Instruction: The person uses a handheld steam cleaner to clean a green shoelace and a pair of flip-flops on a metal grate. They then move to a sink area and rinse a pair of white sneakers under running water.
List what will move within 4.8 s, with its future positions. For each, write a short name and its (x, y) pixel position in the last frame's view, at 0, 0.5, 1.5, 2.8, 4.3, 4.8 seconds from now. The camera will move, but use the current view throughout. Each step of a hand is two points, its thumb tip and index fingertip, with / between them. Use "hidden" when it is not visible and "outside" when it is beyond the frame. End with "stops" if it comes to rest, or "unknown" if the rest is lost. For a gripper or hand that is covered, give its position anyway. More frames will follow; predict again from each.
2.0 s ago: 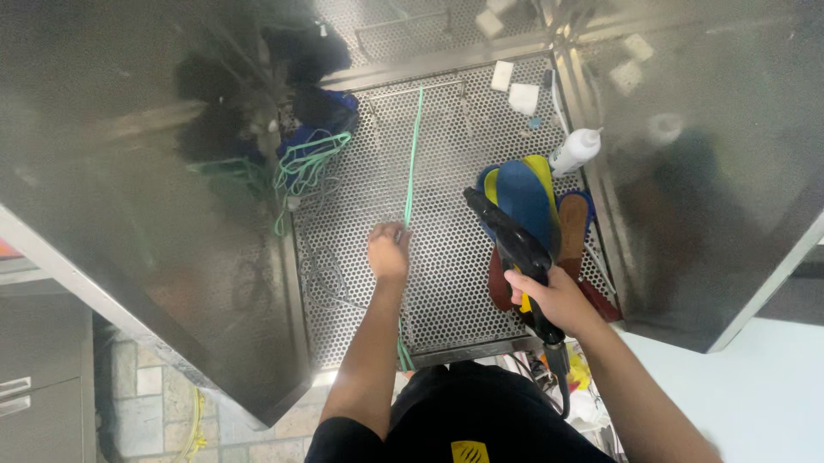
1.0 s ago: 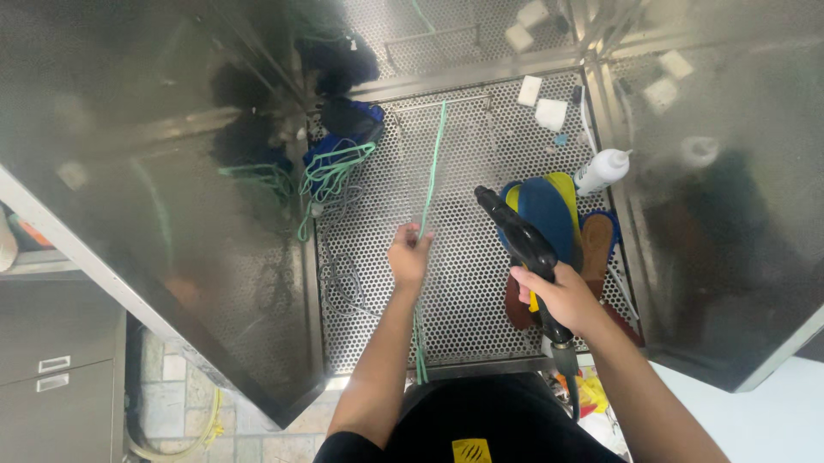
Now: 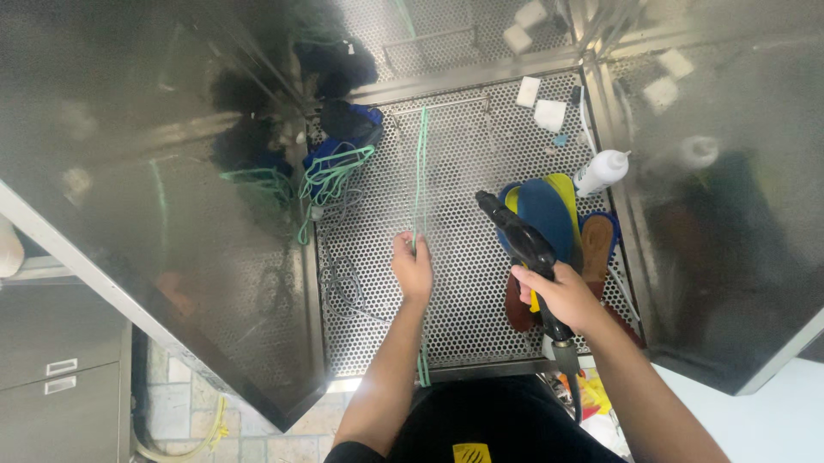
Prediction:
black steam cleaner gun: (528, 246) (522, 241) (492, 201) (482, 179) (529, 264) (509, 266)
mint green shoelace: (420, 219) (444, 218) (451, 213) (453, 213) (437, 227) (447, 227)
left hand: (420, 237)/(418, 239) (454, 243)/(449, 245) (463, 248)/(458, 246) (467, 252)/(462, 249) (445, 258)/(442, 257) (458, 267)/(457, 264)
right hand: (517, 270)/(520, 283) (511, 265)/(515, 278) (476, 220)/(491, 239) (467, 195)/(480, 212) (520, 297)/(520, 295) (493, 284)/(503, 298)

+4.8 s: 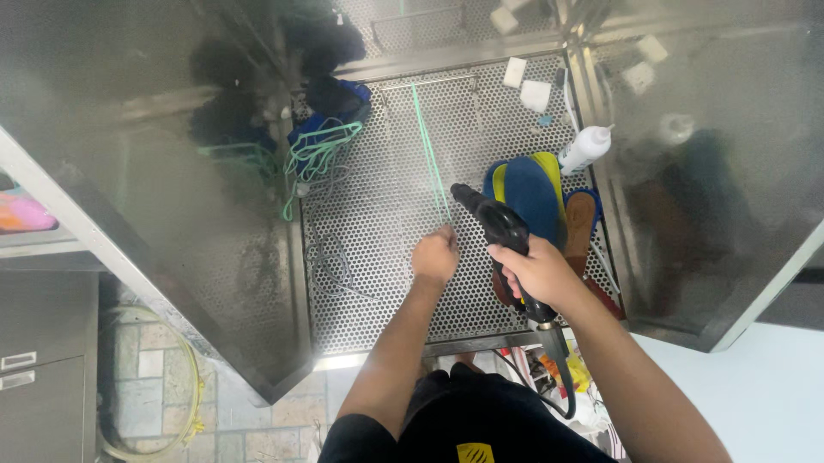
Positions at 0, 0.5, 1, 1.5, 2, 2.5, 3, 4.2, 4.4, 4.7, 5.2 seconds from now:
black steam cleaner gun: (507, 231) (481, 163) (463, 134) (486, 136) (508, 229) (484, 224) (464, 152) (521, 248) (524, 249) (515, 243) (500, 228)
mint green shoelace: (442, 203) (442, 200) (442, 201) (440, 203) (433, 223) (432, 225) (433, 221) (409, 198) (405, 201) (412, 211) (425, 208)
left hand: (452, 242)/(451, 240) (454, 242)/(451, 241) (449, 247)/(449, 236) (447, 249)/(448, 243) (445, 274)/(441, 273) (448, 281)/(439, 281) (448, 284)/(437, 285) (416, 224)/(406, 214) (408, 232)/(406, 229) (408, 256)/(413, 241) (432, 237)/(432, 238)
right hand: (492, 249)/(502, 264) (466, 183)/(478, 196) (450, 153)/(457, 165) (473, 159)/(474, 167) (496, 251)/(500, 267) (468, 241)/(479, 254) (449, 179)/(459, 191) (511, 275)/(516, 288) (511, 276)/(517, 290) (501, 269)/(505, 279) (487, 255)/(490, 264)

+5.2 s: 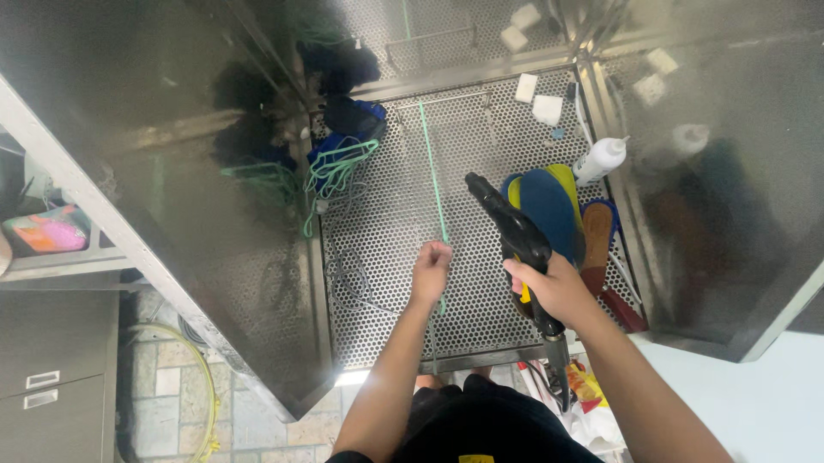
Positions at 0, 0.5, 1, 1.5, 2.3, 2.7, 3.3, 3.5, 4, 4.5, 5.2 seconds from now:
black steam cleaner gun: (521, 237) (500, 200) (477, 172) (477, 167) (492, 207) (513, 243) (510, 305) (501, 315) (490, 334) (491, 362) (492, 356)
mint green shoelace: (442, 219) (446, 208) (444, 206) (443, 206) (447, 207) (432, 223) (410, 232) (409, 233) (419, 238) stops
left hand: (449, 247)/(449, 248) (455, 265)/(455, 255) (456, 267)/(455, 260) (458, 267)/(456, 261) (460, 270)/(460, 257) (448, 274)/(451, 278) (400, 301)/(410, 290) (399, 294)/(409, 289) (421, 319)/(429, 315) (420, 315)/(431, 318) (422, 315)/(436, 319)
right hand: (510, 264)/(511, 272) (485, 220)/(495, 231) (464, 191)/(471, 200) (464, 187)/(472, 198) (479, 227)/(488, 240) (502, 271)/(503, 277) (503, 335)/(507, 340) (494, 341)/(500, 346) (481, 364)/(494, 372) (484, 397)/(498, 403) (480, 388)/(493, 388)

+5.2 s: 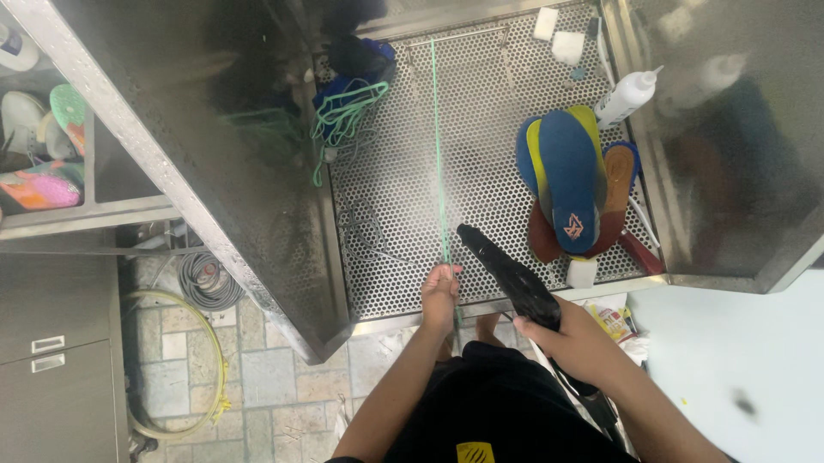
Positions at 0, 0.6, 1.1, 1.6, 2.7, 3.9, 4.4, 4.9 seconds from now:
black steam cleaner gun: (529, 293) (531, 282) (525, 262) (524, 253) (554, 261) (544, 240) (572, 220) (611, 189)
mint green shoelace: (442, 193) (443, 193) (443, 196) (442, 196) (417, 180) (437, 184) (441, 142) (499, 168)
left hand: (446, 268)/(459, 271) (447, 269)/(458, 275) (447, 269)/(458, 279) (448, 270)/(458, 280) (418, 209)/(412, 207) (440, 216)/(445, 217) (453, 132)/(454, 118) (573, 293)/(569, 286)
right hand: (519, 324)/(529, 325) (522, 312)/(535, 315) (514, 289)/(525, 305) (512, 284)/(521, 296) (544, 292)/(546, 297) (532, 268)/(538, 278) (560, 247)/(561, 246) (600, 205)/(608, 205)

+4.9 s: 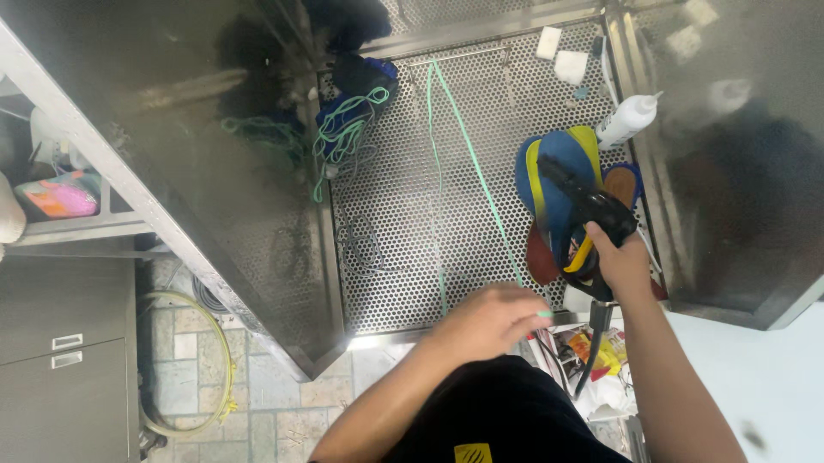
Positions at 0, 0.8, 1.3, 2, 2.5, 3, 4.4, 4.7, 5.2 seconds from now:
black steam cleaner gun: (603, 212) (583, 208) stops
mint green shoelace: (484, 190) (463, 217) (455, 259) (422, 317) stops
mint green shoelace: (342, 132) (342, 132) (342, 132) (342, 132) (342, 132) (341, 127) (478, 176) (465, 125) (470, 135)
gray shoelace: (354, 161) (354, 161) (354, 161) (354, 161) (347, 172) (407, 180) (459, 250) stops
left hand: (549, 324)/(547, 316) (507, 278)/(523, 255) (436, 320)/(426, 286) (358, 217)/(345, 216) (346, 186)/(342, 180) (437, 253)/(441, 237) (455, 163)/(461, 150) (399, 26)/(404, 24) (408, 86)/(405, 90)
right hand: (590, 228)/(600, 227) (540, 243)/(518, 254) (438, 279)/(435, 276) (438, 331)/(420, 324) (495, 268)/(485, 257) (435, 236)/(425, 196) (497, 222)/(488, 213) (510, 252)/(512, 246) (534, 258)/(528, 262)

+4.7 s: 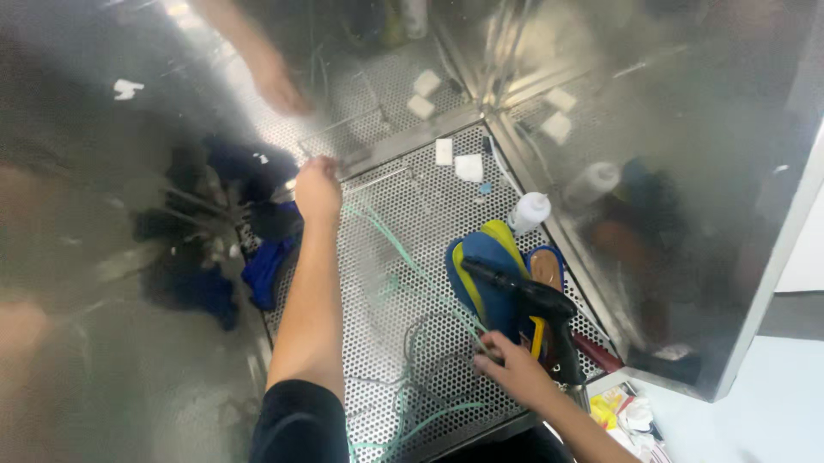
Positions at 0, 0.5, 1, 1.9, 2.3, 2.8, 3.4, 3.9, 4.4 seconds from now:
mint green shoelace: (402, 252) (412, 252) (426, 253) (374, 332) (345, 345) (331, 376) (322, 420) (334, 422) (338, 420)
left hand: (328, 167)/(333, 164) (353, 203)/(351, 206) (357, 202)/(355, 197) (378, 401)/(393, 402) (378, 442)/(390, 425) outside outside outside outside
right hand: (477, 360)/(478, 350) (501, 364)/(496, 367) (489, 381)/(475, 361) (424, 404)/(404, 390) (395, 418)/(377, 407) (392, 416)/(381, 412) outside outside (406, 450)/(410, 454)

